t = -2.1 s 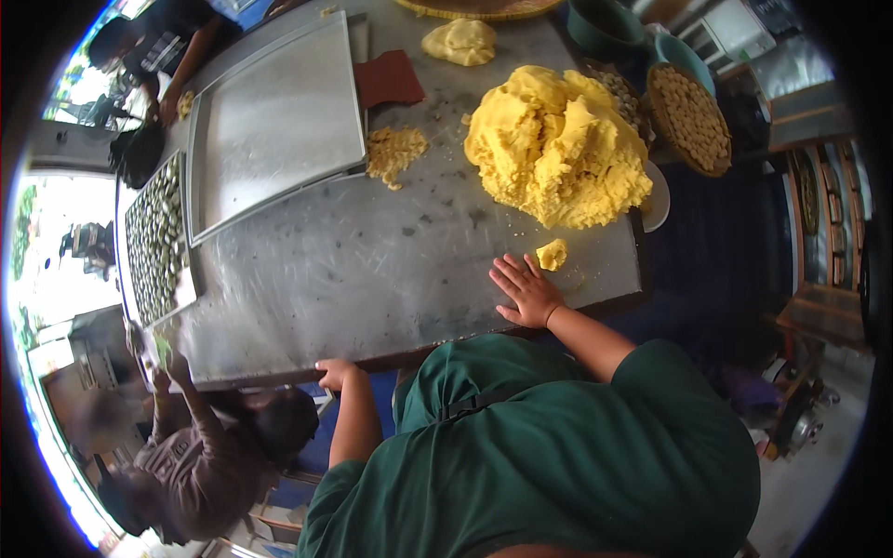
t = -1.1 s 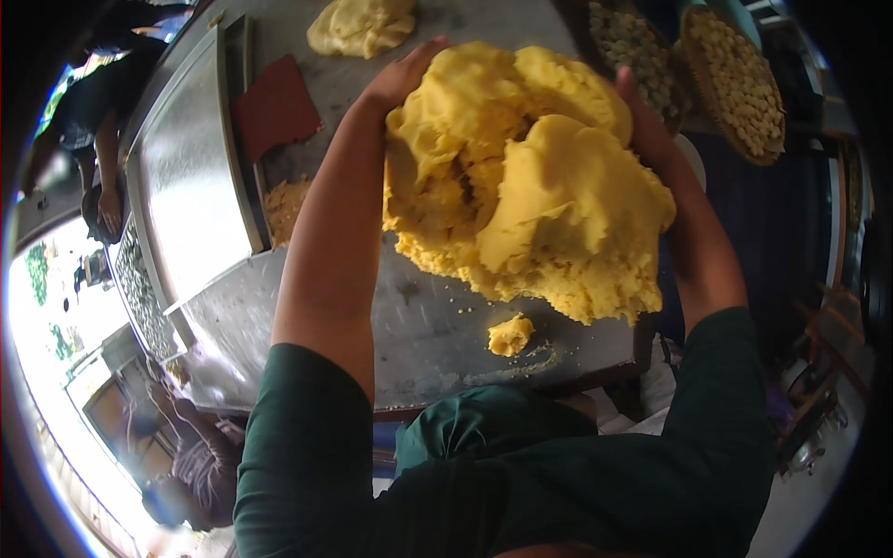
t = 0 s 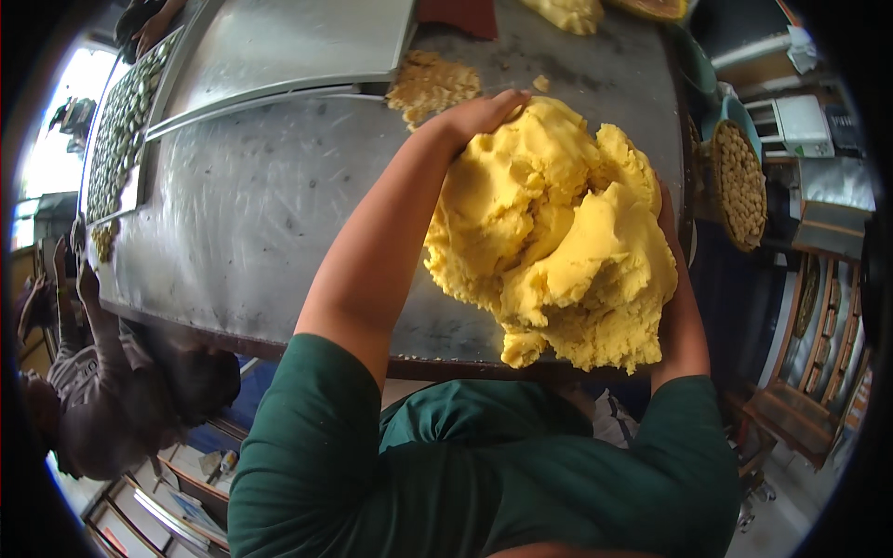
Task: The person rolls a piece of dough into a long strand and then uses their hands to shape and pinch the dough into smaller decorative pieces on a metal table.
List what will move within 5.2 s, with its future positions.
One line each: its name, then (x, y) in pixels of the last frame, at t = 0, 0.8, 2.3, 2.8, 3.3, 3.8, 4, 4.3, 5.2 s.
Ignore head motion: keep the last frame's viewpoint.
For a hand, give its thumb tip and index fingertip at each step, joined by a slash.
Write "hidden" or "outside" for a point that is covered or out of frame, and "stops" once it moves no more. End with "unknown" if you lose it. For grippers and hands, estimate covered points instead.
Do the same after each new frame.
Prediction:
large yellow dough mound: (551, 234) (502, 256) (151, 262) (151, 262) (151, 262) (159, 246) (158, 242) (160, 230) (154, 226)
small yellow dough lump: (522, 347) (522, 347) (522, 347) (518, 342) (283, 288) hidden hidden hidden hidden
left hand: (528, 96)/(522, 102) (410, 152)/(428, 155) (262, 386)/(253, 372) (327, 354)/(326, 341) (250, 352)/(254, 339) (159, 253)/(129, 240) (165, 257)/(137, 244) (165, 260)/(141, 246) (368, 258)/(346, 224)
right hand: (653, 170)/(608, 162) (682, 266)/(641, 238) (310, 191)/(312, 193) (502, 342)/(531, 301) (275, 275)/(292, 235) (341, 318)/(339, 273) (516, 328)/(540, 301) (569, 296)/(616, 298) (639, 277)/(650, 249)

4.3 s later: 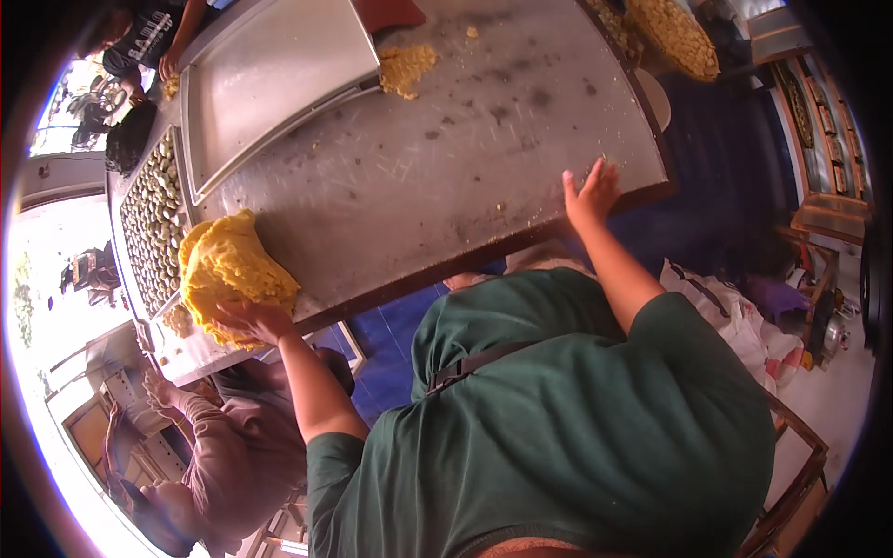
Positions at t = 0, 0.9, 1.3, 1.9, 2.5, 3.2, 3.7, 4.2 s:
smooth pale dough lump: outside outside outside outside (410, 6) (501, 37) (488, 100) (504, 107)
left hand: (246, 301)/(220, 302) (404, 217)/(377, 200) (380, 196)/(346, 192) (394, 192)/(356, 190) (393, 190)/(355, 188) (388, 192)/(350, 190) (376, 183)/(339, 183) (383, 221)/(354, 201)
right hand: (566, 174)/(601, 157) (613, 135)/(608, 109) (512, 32)/(507, 7) outside (416, 17)/outside (523, 60)/(513, 49) (501, 144)/(523, 88) (538, 118)/(541, 118)

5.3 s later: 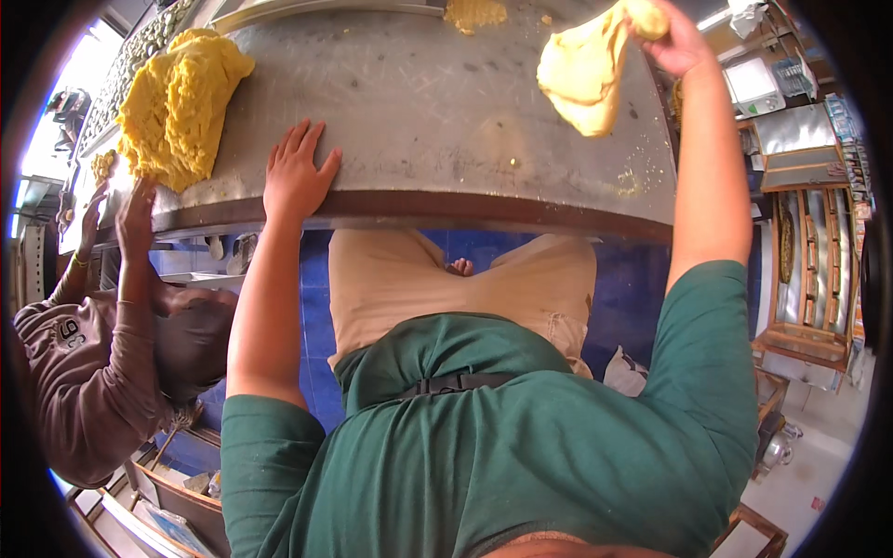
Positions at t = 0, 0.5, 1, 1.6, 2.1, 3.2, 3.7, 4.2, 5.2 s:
smooth pale dough lump: (586, 73) (605, 51) (603, 53) (606, 42) (590, 53) (593, 64) (597, 82) (614, 69) (619, 83)
small pale dough piece: hidden hidden (601, 139) (302, 59) stops
small pale dough piece: hidden hidden hidden hidden (587, 127) (330, 33) stops
small pale dough piece: hidden hidden hidden hidden hidden hidden hidden (601, 105) outside
left hand: (334, 149)/(317, 120) (322, 164)/(311, 133) (329, 156)/(315, 126) (323, 157)/(312, 130) (324, 167)/(310, 140) (321, 164)/(307, 139) (325, 158)/(315, 130) (325, 156)/(315, 129) (317, 157)/(309, 133)
right hand: outside (589, 84)/(609, 95) (590, 125)/(603, 136) (576, 40)/(606, 56) (584, 103)/(590, 106) (586, 105)/(596, 107) (614, 84)/(608, 86) (595, 79)/(611, 95) (538, 27)/(549, 8)

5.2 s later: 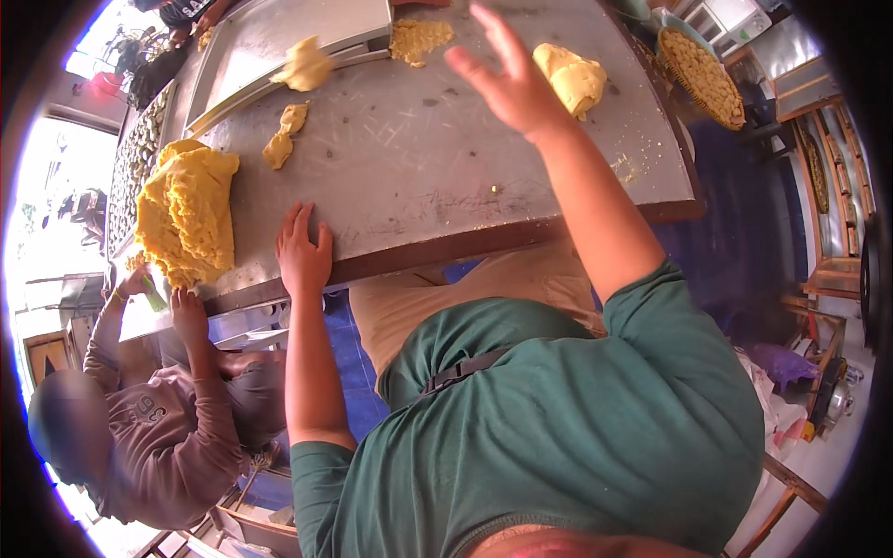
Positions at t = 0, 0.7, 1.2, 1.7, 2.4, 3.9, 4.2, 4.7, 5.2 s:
smooth pale dough lump: (572, 78) (582, 87) (596, 40) (583, 35) (571, 81) (611, 47) stops
small pale dough piece: (304, 66) (255, 109) stops
small pale dough piece: hidden hidden hidden hidden (557, 112) (572, 138) (300, 140) stops
right hand: (461, 56)/(477, 21) (564, 53)/(563, 35) (597, 67)/(614, 48) (591, 71)/(602, 76) (567, 85)/(553, 90) (563, 106)/(562, 112) (507, 108)/(505, 91) (579, 54)/(607, 54) (608, 84)/(611, 85)

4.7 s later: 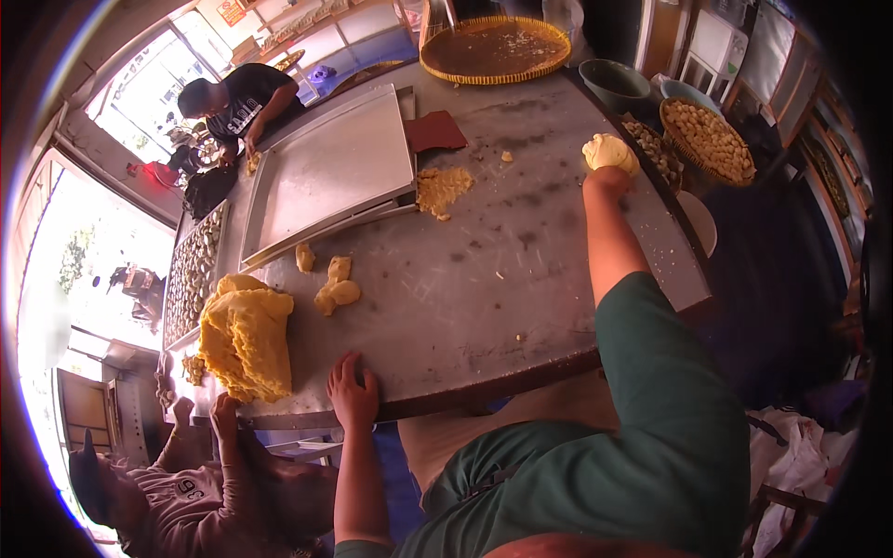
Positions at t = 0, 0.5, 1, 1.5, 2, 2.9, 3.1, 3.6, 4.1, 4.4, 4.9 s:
small pale dough piece: hidden (620, 221) (618, 226) (619, 262) (414, 331) (445, 328) (451, 330) hidden hidden hidden hidden
left hand: (366, 373)/(356, 357) (371, 375)/(360, 355) (376, 369)/(365, 346) (371, 375)/(362, 351) (365, 369)/(358, 347) (453, 334)/(432, 309) (452, 340)/(435, 319) (500, 322)/(472, 287) (500, 361)/(488, 322) (454, 272)/(427, 248) (485, 323)/(463, 297)
right hand: (587, 169)/(612, 160) (616, 195)/(620, 194) (617, 203)/(622, 201) (609, 269)/(615, 256) (486, 327)/(477, 288) (486, 336)/(476, 300) (456, 343)/(447, 314) (471, 311)/(483, 278) (487, 356)/(477, 317) (449, 255)/(459, 219) (476, 320)/(487, 284)

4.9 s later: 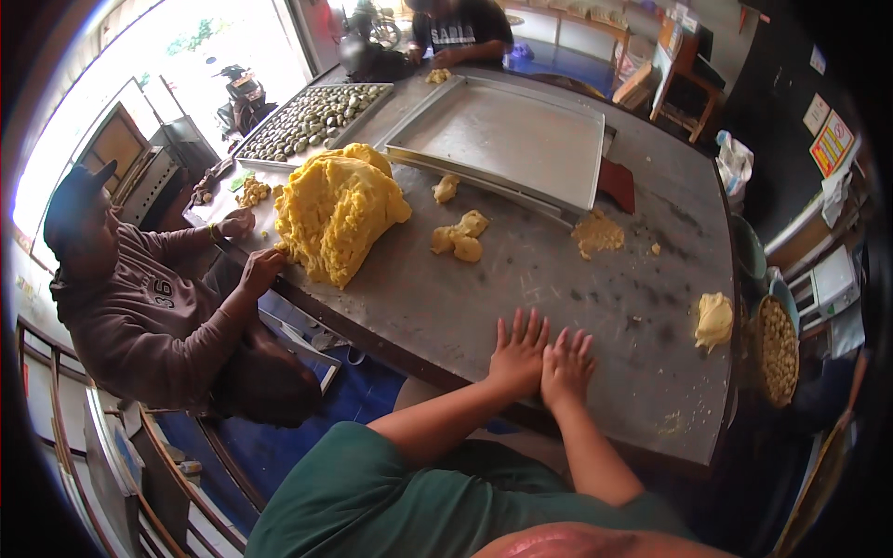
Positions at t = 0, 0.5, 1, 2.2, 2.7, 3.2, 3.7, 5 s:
small pale dough piece: hidden (540, 384) (548, 357) (544, 379) (544, 377) (555, 368) (530, 352) (497, 341)
left hand: (552, 359)/(549, 325) (527, 355)/(532, 324) (517, 320)/(514, 287) (512, 340)/(515, 308) (466, 350)/(471, 326) (495, 336)/(500, 306) (484, 304)/(480, 270) (530, 337)/(531, 301)
right hand: (547, 351)/(573, 330) (541, 375)/(562, 342) (592, 353)/(629, 327) (572, 386)/(604, 351) (611, 416)/(628, 396) (500, 334)/(529, 307) (501, 333)/(541, 296) (561, 323)/(594, 300)

